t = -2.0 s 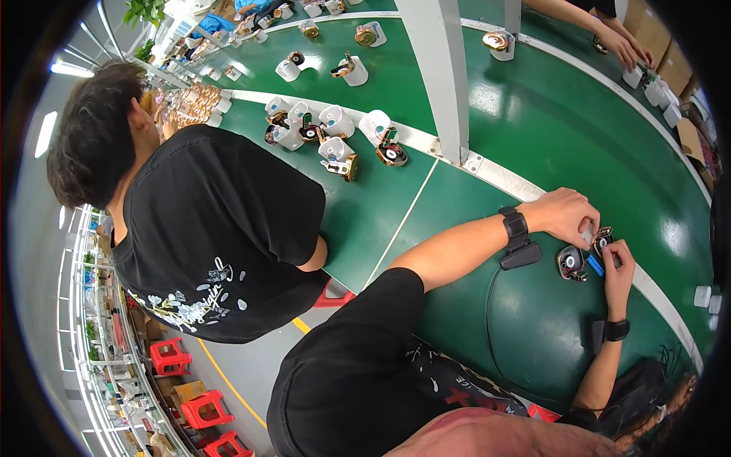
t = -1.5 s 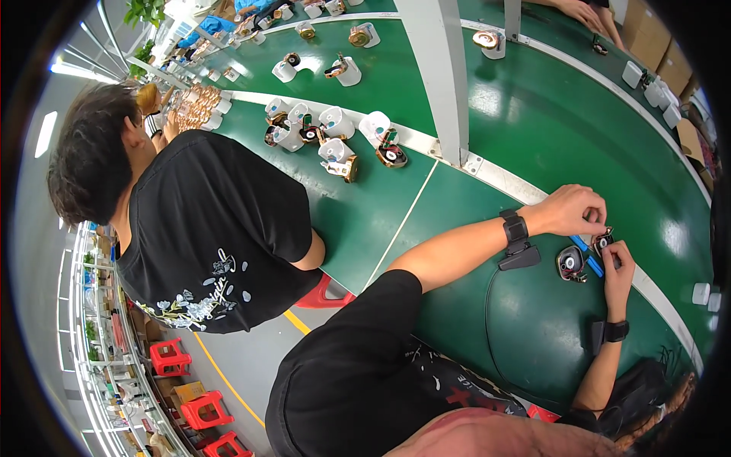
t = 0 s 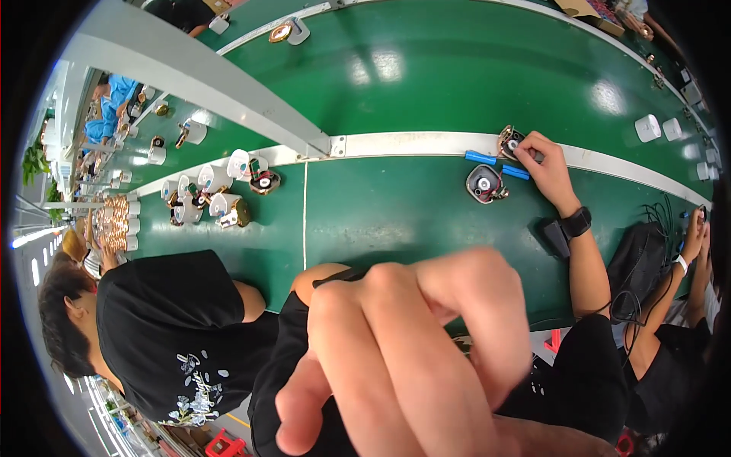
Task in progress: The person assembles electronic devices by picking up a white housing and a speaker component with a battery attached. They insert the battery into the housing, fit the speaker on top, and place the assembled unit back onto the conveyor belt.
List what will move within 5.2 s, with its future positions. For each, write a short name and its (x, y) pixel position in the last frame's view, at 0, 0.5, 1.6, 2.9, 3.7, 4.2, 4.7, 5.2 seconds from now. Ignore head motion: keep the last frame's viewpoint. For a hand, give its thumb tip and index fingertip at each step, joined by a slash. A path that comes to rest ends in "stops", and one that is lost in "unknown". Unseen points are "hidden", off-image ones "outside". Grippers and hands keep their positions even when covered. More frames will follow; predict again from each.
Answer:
speaker with blue battery: (511, 143) (511, 143) (511, 143) (512, 138) (560, 126) (603, 146) (607, 145) (597, 129)
white plastic housing: (648, 128) (648, 128) (648, 128) (648, 128) (648, 128) (648, 128) (693, 144) (510, 120)
left hand: (327, 452)/outside (335, 432)/outside (475, 137)/(454, 139) (479, 153)/(480, 147) (546, 132)/(546, 113) (602, 104)/(598, 88) (583, 101)/(573, 78) (474, 127)/(466, 97)
right hand: (518, 152)/(522, 153) (519, 150)/(523, 153) (514, 155)/(517, 152) (517, 148)/(518, 146) (549, 126)/(536, 127) (587, 137)/(580, 134) (587, 135)/(579, 132) (580, 127)/(573, 126)

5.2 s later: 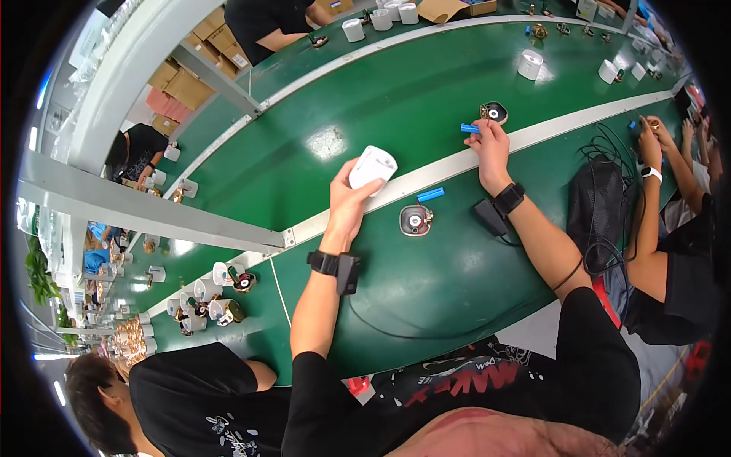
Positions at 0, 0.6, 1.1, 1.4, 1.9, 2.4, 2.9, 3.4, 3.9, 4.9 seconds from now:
speaker with blue battery: (493, 113) (432, 127) (411, 137) (403, 146) (407, 149) (411, 150) (411, 154) (334, 156) (310, 164) (280, 180)
white plastic housing: (372, 169) (379, 167) (382, 170) (380, 173) (378, 178) (379, 175) (377, 165) (307, 168) (290, 183) (254, 205)
white plastic housing: (530, 64) (530, 64) (530, 64) (530, 64) (530, 64) (530, 64) (530, 64) (530, 64) (457, 92) (356, 177)
left hand: (378, 179)/(367, 155) (406, 182)/(377, 158) (409, 186)/(390, 151) (410, 189)/(393, 154) (413, 194)/(396, 155) (410, 193)/(392, 155) (393, 179)/(369, 152) (333, 167)/(300, 165) (326, 171)/(281, 171) (391, 178)/(357, 160)
right hand: (480, 121)/(473, 125) (426, 160)/(424, 150) (425, 166)/(423, 157) (427, 169)/(423, 161) (418, 181)/(416, 172) (419, 178)/(417, 173) (419, 181)/(411, 176) (486, 97)/(494, 73) (481, 103)/(475, 99) (431, 204)/(416, 195)

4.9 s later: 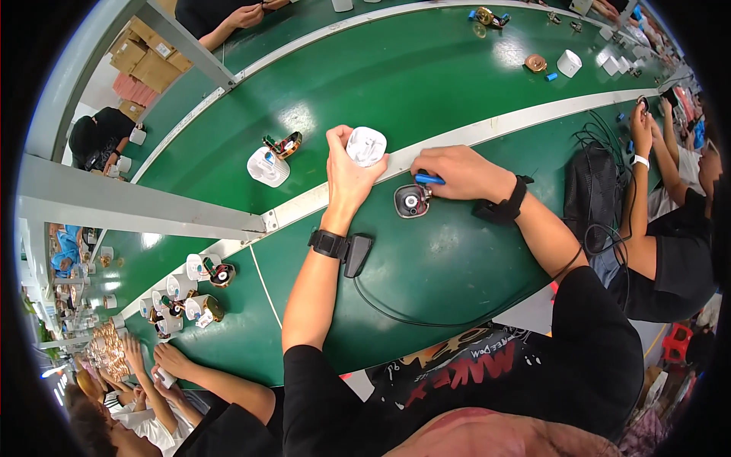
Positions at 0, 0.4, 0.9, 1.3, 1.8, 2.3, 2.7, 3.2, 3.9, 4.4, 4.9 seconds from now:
speaker with blue battery: (412, 200) (440, 113) (461, 121) (460, 123) (401, 132) (402, 119) (408, 117) (314, 105) (268, 131) (234, 151) (234, 151)
speaker with blue battery: (536, 64) (536, 64) (536, 64) (536, 64) (536, 64) (536, 64) (536, 64) (536, 64) (573, 74) (532, 88) (413, 144)
white plastic housing: (365, 147) (363, 142) (405, 151) (408, 156) (406, 154) (409, 150) (409, 151) (320, 131) (289, 144) (261, 164) (261, 164)
white plastic housing: (569, 64) (569, 64) (569, 64) (569, 64) (569, 64) (569, 64) (569, 64) (569, 64) (569, 64) (534, 61) (366, 140)
left hand: (385, 153)/(348, 133) (390, 157)/(353, 131) (411, 174)/(387, 135) (412, 179)/(389, 141) (410, 175)/(380, 141) (409, 168)/(377, 140) (406, 169)/(373, 140) (325, 140)/(294, 132) (293, 145)/(249, 157) (284, 148)/(242, 163) (391, 150)/(359, 131)
right hand: (428, 182)/(414, 172) (432, 132)/(423, 132) (428, 136)/(426, 129) (425, 142)/(430, 136) (411, 159)/(410, 144) (409, 171)/(397, 148) (411, 168)/(397, 148) (518, 88)/(520, 77) (557, 71)/(564, 74) (528, 69)/(529, 67) (408, 131)/(413, 140)

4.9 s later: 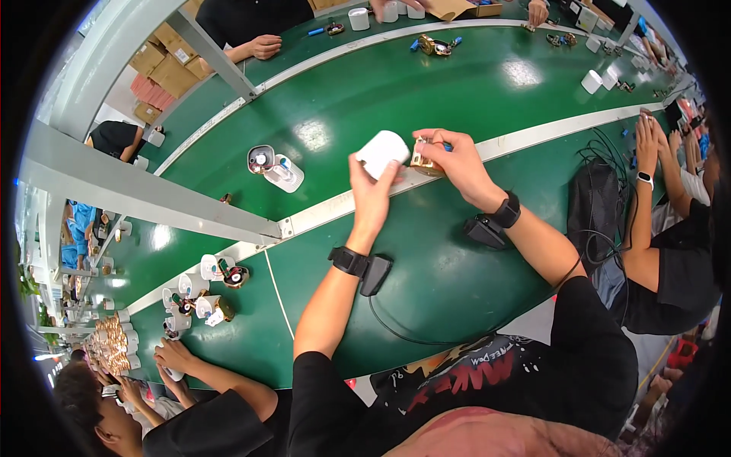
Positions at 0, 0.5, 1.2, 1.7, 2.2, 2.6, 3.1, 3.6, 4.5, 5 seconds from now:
speaker with blue battery: (425, 155) (446, 130) (460, 131) (471, 129) (452, 175) (443, 196) (437, 195) (445, 181) (351, 130) (345, 128)
white plastic housing: (383, 154) (398, 163) (404, 160) (435, 174) (436, 180) (422, 181) (416, 179) (436, 173) (365, 149) (363, 149)
left hand: (404, 166)/(374, 147) (402, 176)/(382, 148) (411, 177)/(380, 137) (426, 203)/(420, 163) (426, 208)/(422, 168) (422, 211)/(421, 169) (418, 208)/(420, 168) (403, 195)/(401, 160) (332, 166)/(305, 150) (326, 164)/(298, 150)
right hand: (420, 148)/(425, 157) (460, 127)/(453, 125) (442, 146)/(437, 139) (441, 153)/(433, 144) (441, 176)/(430, 166) (448, 178)/(425, 172) (441, 182)/(426, 169) (448, 161)/(435, 141) (532, 104)/(528, 103) (537, 104)/(533, 103)

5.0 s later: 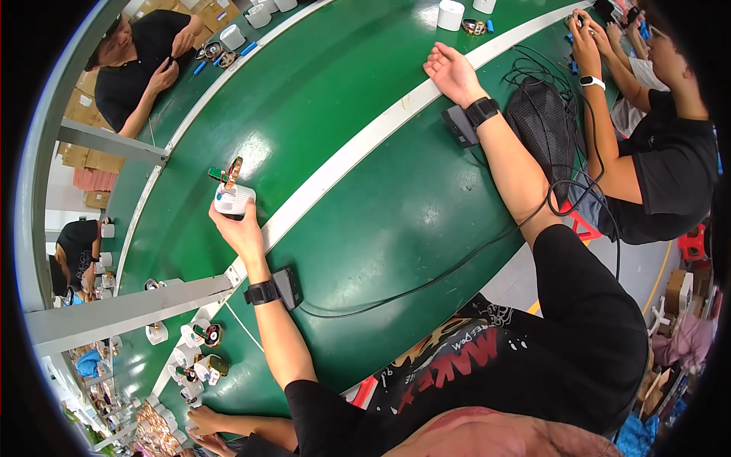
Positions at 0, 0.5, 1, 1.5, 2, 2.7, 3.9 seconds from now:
speaker with blue battery: (230, 173) (187, 222) stops
speaker with blue battery: (475, 27) (475, 27) (475, 27) (475, 27) (432, 32) (271, 133) (296, 145)
white plastic housing: (234, 201) (194, 232) stops
white plastic housing: (450, 15) (437, 15) (285, 166) (294, 188) (296, 184) (283, 197) (297, 197)
left hand: (247, 198)/(217, 197) (232, 210)/(194, 224) (319, 185)/(279, 163) (325, 190)/(296, 165) (327, 194)/(300, 167) (318, 189)/(289, 166) (343, 193)/(297, 165)
right hand: (439, 44)/(435, 45) (440, 22)/(451, 15) (327, 138)/(326, 144) (475, 42)/(480, 29) (465, 50)/(465, 39) (364, 73)/(352, 76) (331, 152)/(326, 134)

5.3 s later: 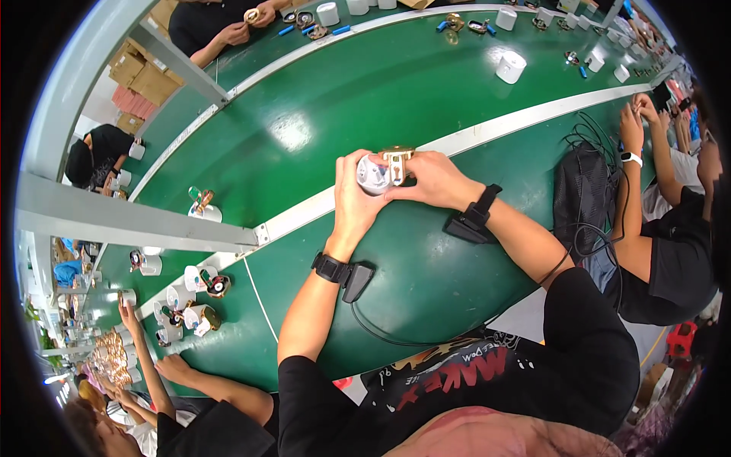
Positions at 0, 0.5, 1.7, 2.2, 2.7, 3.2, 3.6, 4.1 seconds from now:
speaker with blue battery: (397, 162) (272, 157) (233, 176) stops
white plastic housing: (373, 174) (259, 167) (226, 187) stops
white plastic housing: (511, 67) (511, 67) (365, 168) (381, 169) (381, 168) (374, 169) stops
speaker with blue battery: (452, 23) (452, 23) (452, 23) (452, 23) (400, 26) (414, 104) (430, 193) (430, 193)
speaker with blue battery: (477, 26) (477, 26) (477, 26) (477, 26) (454, 62) (431, 99) (438, 161) (433, 126)
left hand: (396, 188)/(371, 153) (281, 170)/(244, 161) (381, 178)/(352, 154) (398, 197)/(377, 168) (400, 194)/(377, 162) (395, 181)/(372, 156) (390, 178)/(365, 154) (392, 185)/(363, 154)
right hand: (387, 197)/(384, 164) (435, 122)/(434, 101) (421, 117)/(422, 109) (428, 35)/(448, 13) (413, 47)/(425, 37) (430, 119)/(432, 110) (459, 186)/(436, 156) (434, 140)/(438, 94)

